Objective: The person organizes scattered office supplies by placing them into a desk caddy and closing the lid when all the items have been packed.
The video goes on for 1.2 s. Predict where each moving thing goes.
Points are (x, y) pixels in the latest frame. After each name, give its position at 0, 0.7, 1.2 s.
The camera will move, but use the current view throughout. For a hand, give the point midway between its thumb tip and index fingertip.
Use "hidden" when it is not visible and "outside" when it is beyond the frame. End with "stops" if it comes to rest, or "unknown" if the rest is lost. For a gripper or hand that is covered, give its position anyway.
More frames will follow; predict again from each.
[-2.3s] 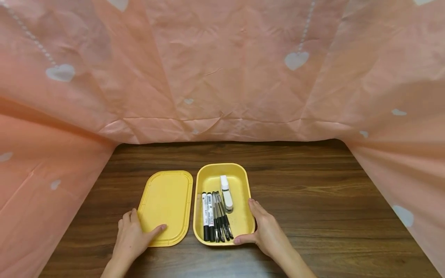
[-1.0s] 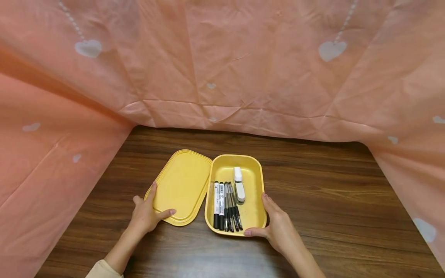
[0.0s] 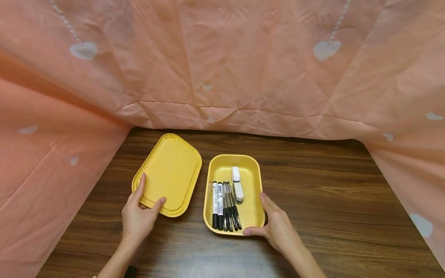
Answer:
yellow plastic lid: (168, 175) (192, 166) (196, 166)
left hand: (158, 186) (177, 184) (182, 184)
right hand: (256, 211) (258, 196) (254, 191)

